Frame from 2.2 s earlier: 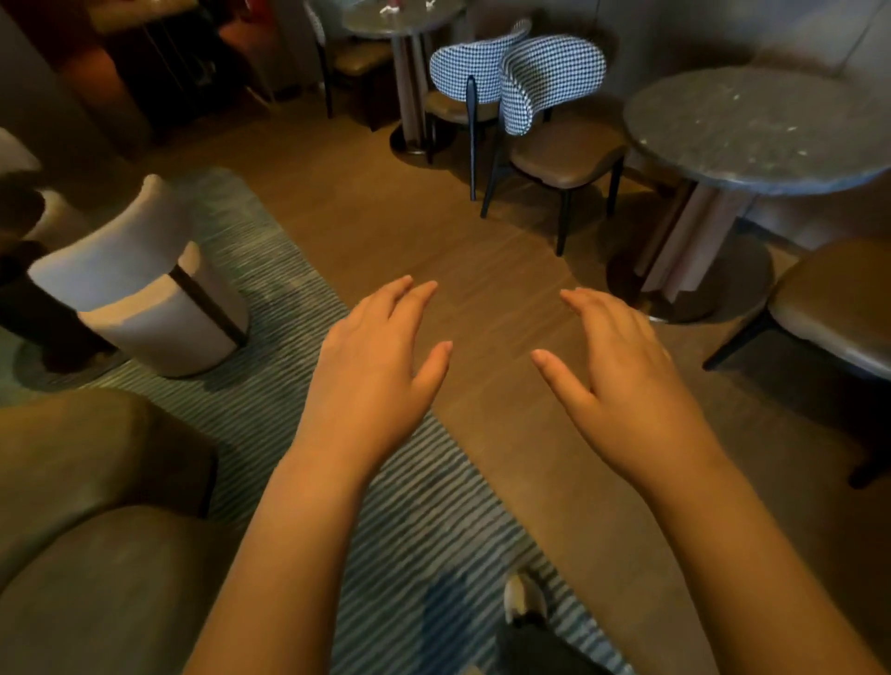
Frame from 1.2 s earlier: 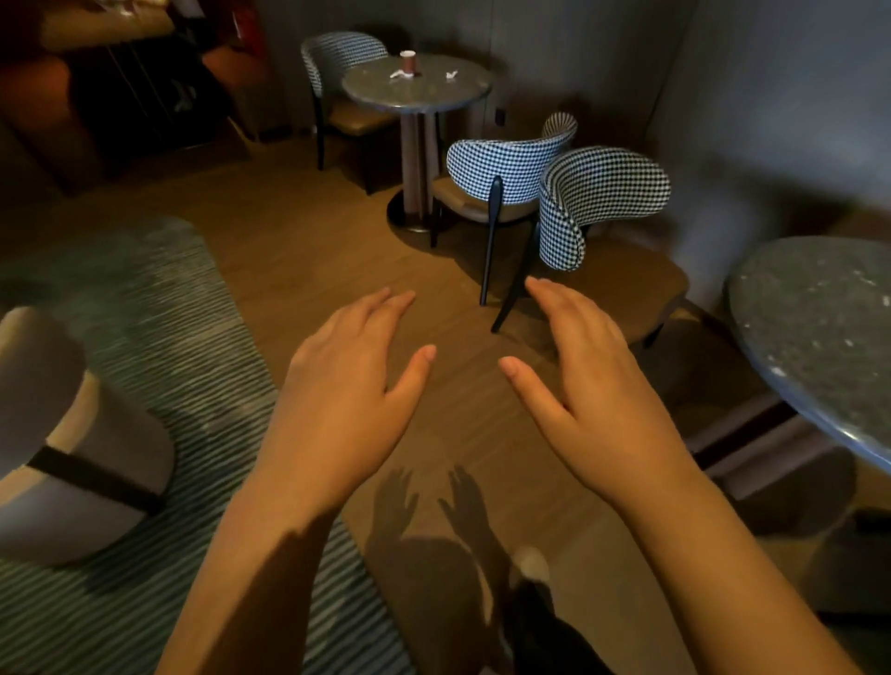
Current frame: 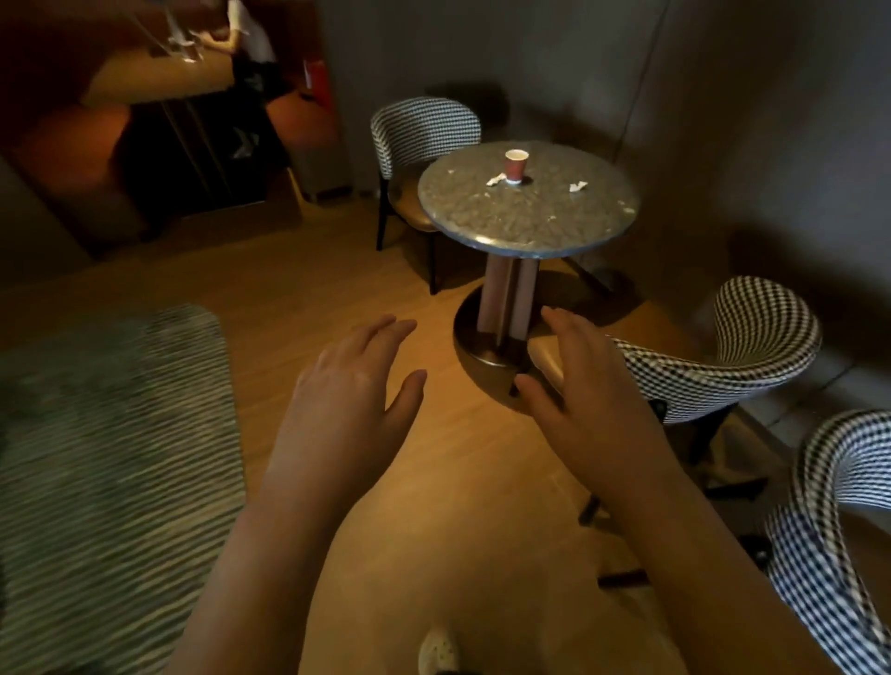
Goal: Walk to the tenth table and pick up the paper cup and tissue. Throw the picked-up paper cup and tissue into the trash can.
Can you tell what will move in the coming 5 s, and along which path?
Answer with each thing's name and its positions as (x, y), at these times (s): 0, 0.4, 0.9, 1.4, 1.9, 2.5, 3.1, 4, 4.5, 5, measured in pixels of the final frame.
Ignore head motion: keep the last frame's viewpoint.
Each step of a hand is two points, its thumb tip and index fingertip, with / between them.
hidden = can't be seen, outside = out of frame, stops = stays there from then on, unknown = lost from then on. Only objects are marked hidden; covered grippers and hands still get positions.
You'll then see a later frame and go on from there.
red paper cup: (517, 166) (517, 166) (517, 166) (517, 166) (516, 163) (514, 176) (462, 160) (463, 160) (517, 130) (505, 143)
small crumpled white tissue: (578, 185) (578, 185) (578, 185) (578, 185) (578, 185) (571, 184) (496, 175) (495, 178) (517, 126) (436, 154)
long twisted white tissue: (496, 180) (496, 180) (496, 180) (496, 180) (496, 180) (495, 180) (494, 179) (500, 180) (521, 128) (454, 152)
left hand: (427, 368)/(413, 307) (440, 208)/(439, 182) (432, 117)/(433, 100) (481, 106)/(487, 97) (509, 143)/(513, 142) (509, 156)/(510, 158) (457, 141)/(458, 142) (450, 141)/(453, 141) (489, 106)/(493, 104) (461, 104)/(466, 104)
right hand: (517, 371)/(541, 303) (512, 238)/(532, 206) (491, 133)/(507, 113) (518, 136)/(535, 127) (559, 179)/(572, 177) (568, 188)/(572, 190) (497, 174)/(497, 178) (495, 180)/(494, 184) (511, 128)/(509, 134) (427, 165)/(429, 160)

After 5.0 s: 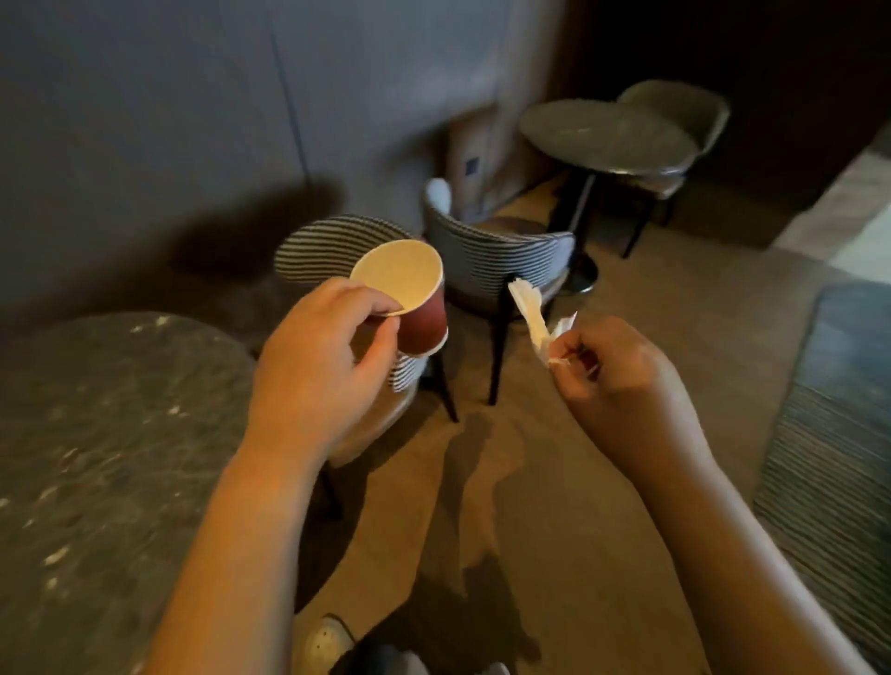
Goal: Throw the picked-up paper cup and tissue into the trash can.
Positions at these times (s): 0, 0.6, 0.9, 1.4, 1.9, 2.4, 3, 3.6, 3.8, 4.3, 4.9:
red paper cup: (405, 294) (811, 227) outside outside outside outside outside outside outside outside outside
small crumpled white tissue: (562, 331) outside outside outside outside outside outside outside outside outside outside
long twisted white tissue: (533, 316) outside outside outside outside outside outside outside outside outside outside
left hand: (392, 320)/(396, 309) (791, 235)/(788, 230) (872, 214)/(870, 211) outside outside outside outside outside outside outside outside
right hand: (554, 362)/(548, 359) outside outside outside outside outside outside outside outside outside outside

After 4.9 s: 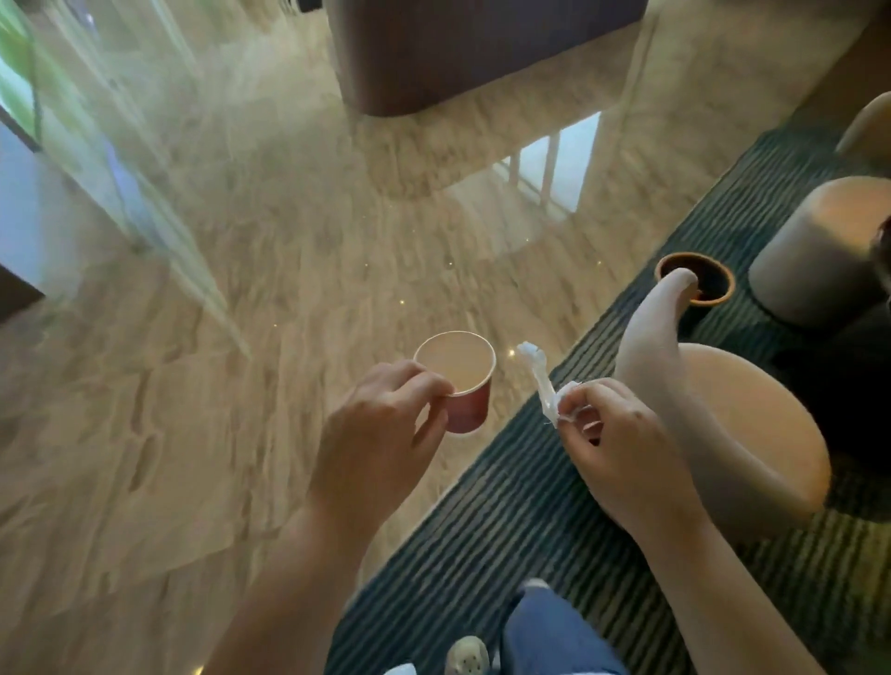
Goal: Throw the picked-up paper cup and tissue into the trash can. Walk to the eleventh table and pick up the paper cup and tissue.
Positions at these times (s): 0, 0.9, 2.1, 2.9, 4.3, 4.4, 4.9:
red paper cup: (458, 377) (613, 83) (696, 226) (706, 247) hidden hidden hidden
small crumpled white tissue: (565, 398) (669, 138) hidden hidden hidden hidden hidden
long twisted white tissue: (540, 377) (659, 127) (717, 249) hidden hidden hidden hidden
left hand: (438, 404)/(440, 395) (603, 89)/(601, 99) (686, 224)/(688, 226) (698, 241)/(706, 242) (844, 20)/outside (834, 41)/outside (767, 231)/(887, 258)
right hand: (554, 420)/(557, 411) (661, 147)/(662, 141) (716, 254)/(715, 253) (712, 256)/(728, 256) (837, 40)/outside (813, 67)/outside (710, 279)/(799, 340)

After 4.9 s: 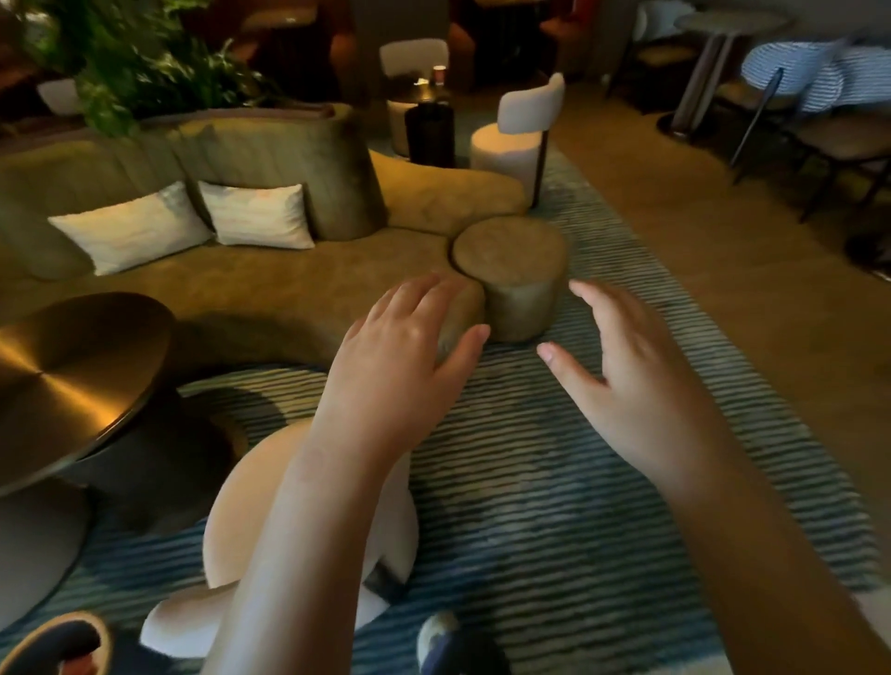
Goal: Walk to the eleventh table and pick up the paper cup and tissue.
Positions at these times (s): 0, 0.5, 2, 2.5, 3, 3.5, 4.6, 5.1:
left hand: (487, 323)/(464, 267) (576, 193)/(557, 162) (635, 41)/(626, 36) (630, 27)/(620, 21) outside outside (527, 7)/(520, 6) (481, 13)/(474, 13)
right hand: (539, 344)/(565, 274) (607, 205)/(620, 172) (668, 39)/(667, 28) (658, 26)/(657, 21) outside outside outside (487, 6)/(479, 4)

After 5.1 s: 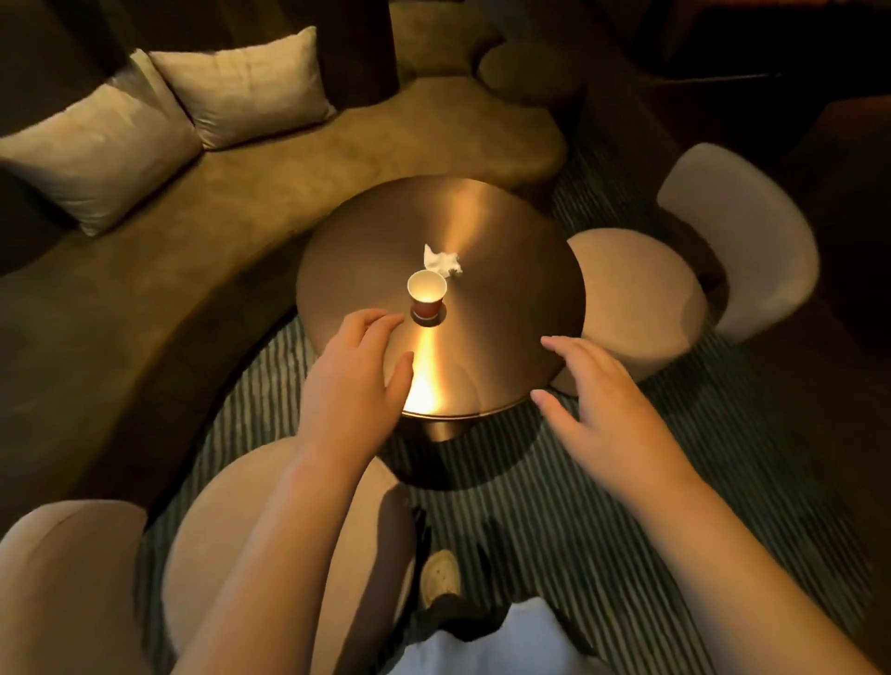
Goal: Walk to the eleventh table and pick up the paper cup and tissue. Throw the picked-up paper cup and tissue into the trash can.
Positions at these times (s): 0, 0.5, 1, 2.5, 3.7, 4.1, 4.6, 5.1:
red paper cup: (427, 295) (427, 295) (428, 292) outside hidden hidden hidden hidden
wide crumpled white tissue: (441, 262) (441, 262) (439, 263) (690, 34) outside hidden hidden hidden
left hand: (407, 352)/(397, 315) (424, 290)/(416, 270) (434, 286)/(431, 275) outside unknown
right hand: (531, 386)/(536, 328) (483, 263)/(478, 234) (459, 258)/(446, 249) outside unknown

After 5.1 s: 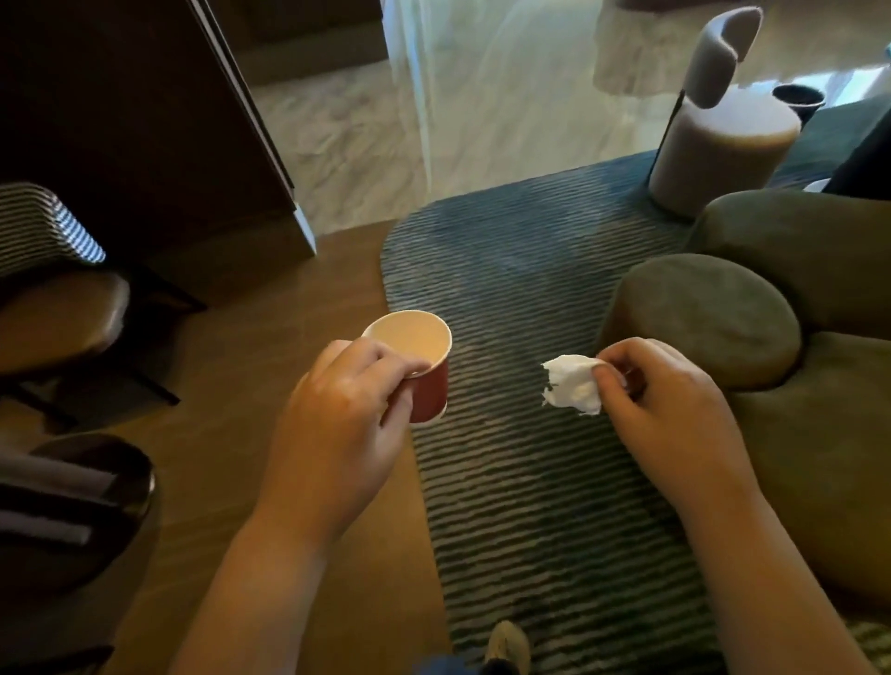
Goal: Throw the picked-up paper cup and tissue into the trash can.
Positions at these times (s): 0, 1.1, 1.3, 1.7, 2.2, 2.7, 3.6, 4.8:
red paper cup: (415, 360) outside outside outside outside outside outside outside
wide crumpled white tissue: (574, 384) (647, 30) outside outside outside outside outside outside
left hand: (411, 395)/(421, 363) (580, 9)/outside outside outside outside outside outside outside
right hand: (594, 372)/(592, 370) (658, 21)/(657, 24) outside outside outside outside outside outside

